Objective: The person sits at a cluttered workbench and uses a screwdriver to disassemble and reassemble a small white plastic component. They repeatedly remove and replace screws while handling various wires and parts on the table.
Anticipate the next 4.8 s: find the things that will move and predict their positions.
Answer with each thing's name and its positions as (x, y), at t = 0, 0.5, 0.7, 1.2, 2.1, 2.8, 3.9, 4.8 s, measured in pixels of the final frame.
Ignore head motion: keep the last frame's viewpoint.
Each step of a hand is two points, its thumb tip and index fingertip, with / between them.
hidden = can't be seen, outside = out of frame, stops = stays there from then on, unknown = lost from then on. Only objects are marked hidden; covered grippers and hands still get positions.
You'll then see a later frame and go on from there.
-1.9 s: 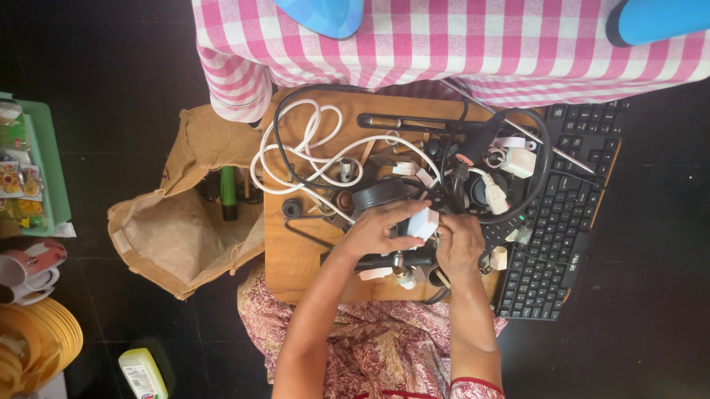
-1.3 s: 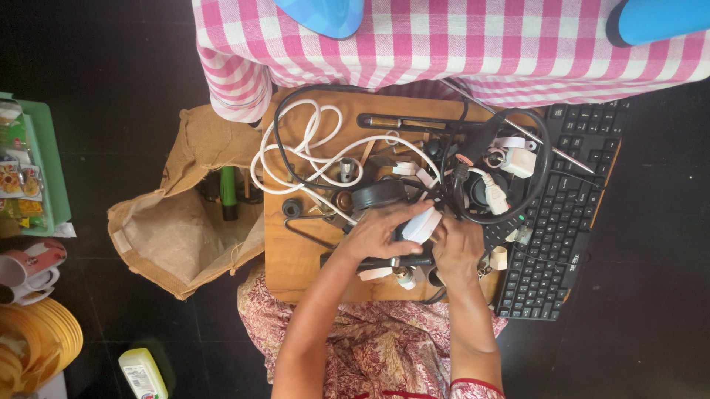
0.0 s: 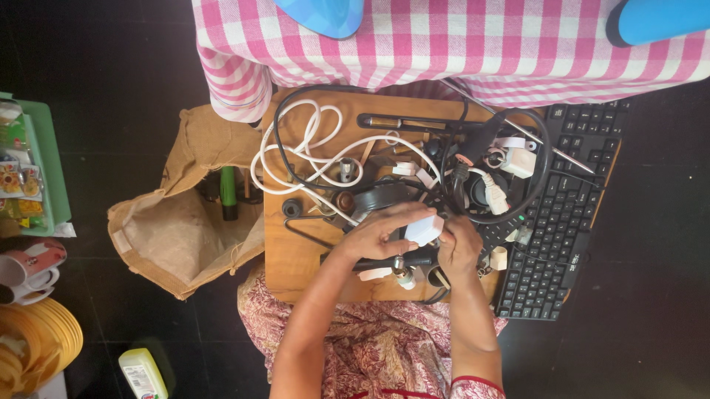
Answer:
left hand: (412, 249)/(429, 211) (414, 246)/(428, 206) (411, 244)/(424, 200) (414, 246)/(423, 199) stops
right hand: (441, 229)/(443, 222) (440, 230)/(442, 218) (430, 245)/(451, 226) (428, 233)/(434, 231) (426, 238)/(435, 227) (430, 234)/(437, 230) stops

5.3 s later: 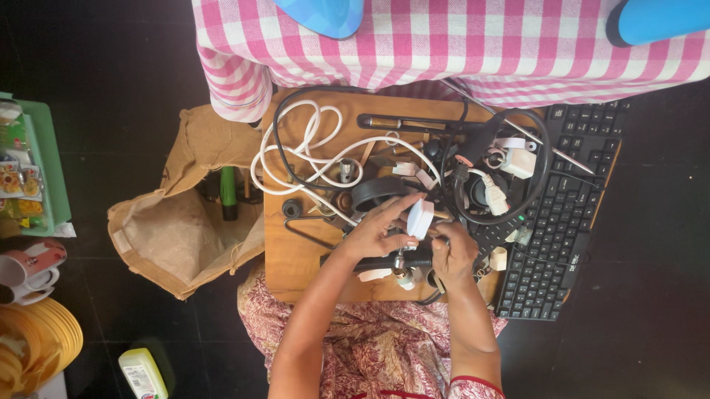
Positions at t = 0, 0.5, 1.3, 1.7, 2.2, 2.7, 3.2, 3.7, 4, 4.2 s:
white plastic plug adapter: (419, 218) (419, 219) (418, 221) (418, 222) (415, 223) (419, 231) (370, 252) (222, 220) (237, 219) (246, 218)
left hand: (414, 244)/(420, 195) (415, 244)/(420, 194) (414, 245)/(421, 195) (415, 248)/(422, 197) (411, 248)/(420, 198) (413, 253)/(427, 209) (371, 269)/(374, 231) (234, 227)/(208, 210) (352, 246)/(356, 231) (372, 237)/(377, 219)
right hand: (432, 235)/(440, 224) (426, 235)/(436, 226) (426, 231)/(431, 226) (421, 232)/(427, 225) (441, 247)/(450, 231) (436, 227)/(443, 224) (459, 229)/(457, 219) (457, 224)/(457, 219) stops

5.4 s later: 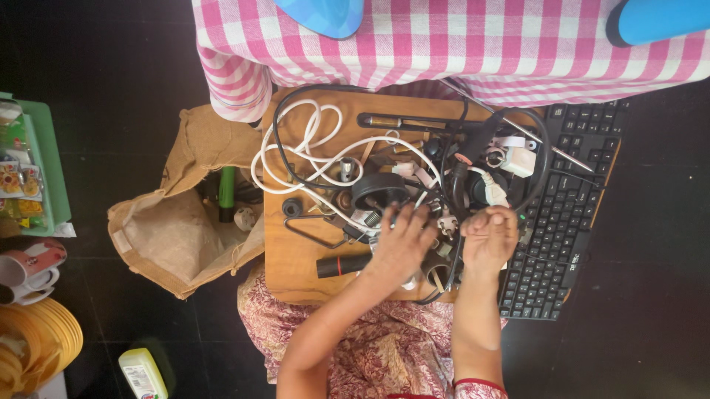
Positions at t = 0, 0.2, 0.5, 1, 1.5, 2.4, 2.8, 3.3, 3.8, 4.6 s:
round black cup-shaped cap: (379, 190) (379, 190) (379, 190) (379, 190) (385, 219) (299, 258) (306, 257) stops
small bent metal hook: hidden hidden hidden hidden hidden (308, 215) (307, 217) (305, 219) (222, 223) hidden
left hand: (425, 241)/(434, 222) (441, 242)/(451, 221) (441, 239)/(447, 224) (399, 222)/(405, 205) (377, 240)/(377, 229) (282, 243)/(289, 227) (310, 235)/(311, 221) (277, 228)/(285, 213) (202, 237)/(201, 223) (349, 215)/(351, 190)
right hand: (499, 218)/(492, 213) (527, 225)/(524, 218) (522, 219)/(523, 215) (474, 220)/(478, 213) (449, 239)/(460, 230) (426, 227)/(431, 214) stops

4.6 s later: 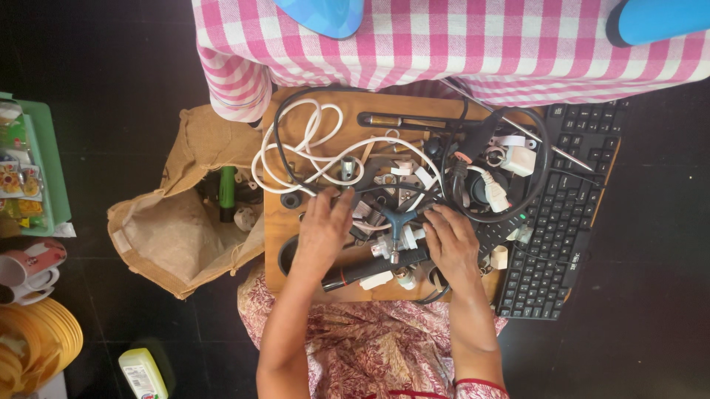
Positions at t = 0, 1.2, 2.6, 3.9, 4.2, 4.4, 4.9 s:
dark curved flat piece: (375, 198) hidden (380, 258) (254, 206) (215, 200) hidden hidden
blue Y-shaped socket wrench: (397, 222) (397, 222) (397, 222) (397, 222) (397, 222) (394, 220) (419, 281)
left hand: (347, 214)/(349, 189) (390, 189)/(392, 178) (359, 255)/(344, 253) (254, 240)/(267, 226) (208, 230)/(213, 212) (217, 215)/(222, 204) (335, 276)/(328, 248)
right hand: (427, 223)/(429, 212) (429, 222)/(430, 211) (392, 283)/(406, 265) (411, 264)/(415, 240) (406, 263)/(394, 245) (406, 259)/(385, 243) (449, 292)/(453, 283)

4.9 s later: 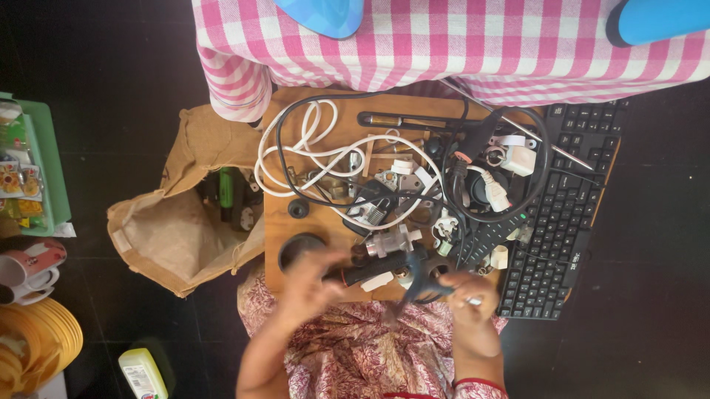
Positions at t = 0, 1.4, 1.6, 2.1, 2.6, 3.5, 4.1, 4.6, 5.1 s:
blue Y-shaped socket wrench: (420, 283) (322, 209) (322, 207) (366, 197) (366, 194) (364, 191) (363, 203) (371, 199) (375, 200)
threaded metal bolt: hidden hidden (381, 253) (424, 279) hidden hidden hidden hidden (403, 243)
left hand: (336, 277)/(329, 250) (302, 209)/(320, 200) (304, 208)/(320, 198) (343, 195)/(359, 187) (347, 195)/(362, 185) (344, 193)/(362, 178) (355, 209)/(363, 198) (357, 202)/(368, 191) (363, 205)/(371, 194)
right hand: (450, 293)/(455, 284) (371, 249)/(369, 236) (387, 261)/(385, 254) (425, 254)/(421, 249) (405, 247)/(406, 237) (403, 259)/(404, 242) (399, 251)/(397, 237) (399, 254)/(396, 240) (404, 249)/(400, 234)

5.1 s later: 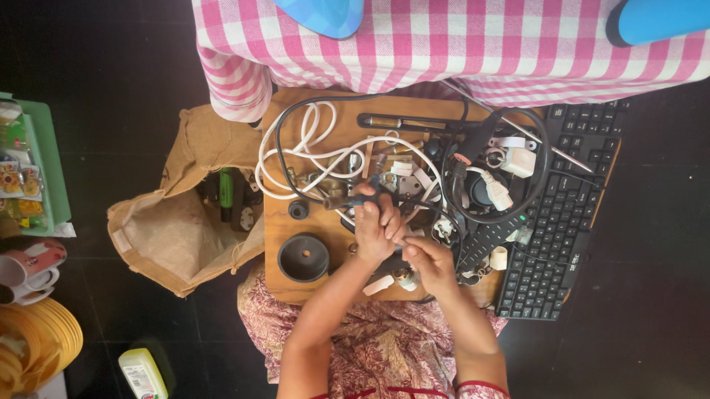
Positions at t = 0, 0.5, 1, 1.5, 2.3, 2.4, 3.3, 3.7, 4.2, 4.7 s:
blue Y-shaped socket wrench: (375, 199) (379, 200) (387, 193) (388, 192) (390, 192) (395, 198) (404, 200) (406, 207) (425, 231) (447, 246)
threaded metal bolt: (403, 243) (405, 242) (423, 238) (425, 239) (429, 240) (429, 240) (456, 254) (469, 257) hidden hidden
left hand: (363, 204)/(371, 193) (368, 207)/(379, 194) (398, 214)/(393, 181) (406, 213)/(405, 194) (406, 215)/(407, 195) (407, 220)/(410, 200) (418, 221)/(420, 207) (414, 222)/(422, 204) (436, 243)/(438, 227) (437, 246)/(442, 235)
right hand: (405, 249)/(400, 234) (410, 250)/(405, 239) (430, 250)/(427, 239) (423, 239)/(424, 233) (427, 243)/(427, 237) (432, 241)/(431, 239) (484, 261)/(483, 245) (479, 237)/(472, 224) (446, 238)/(461, 227) (467, 265)/(471, 249)

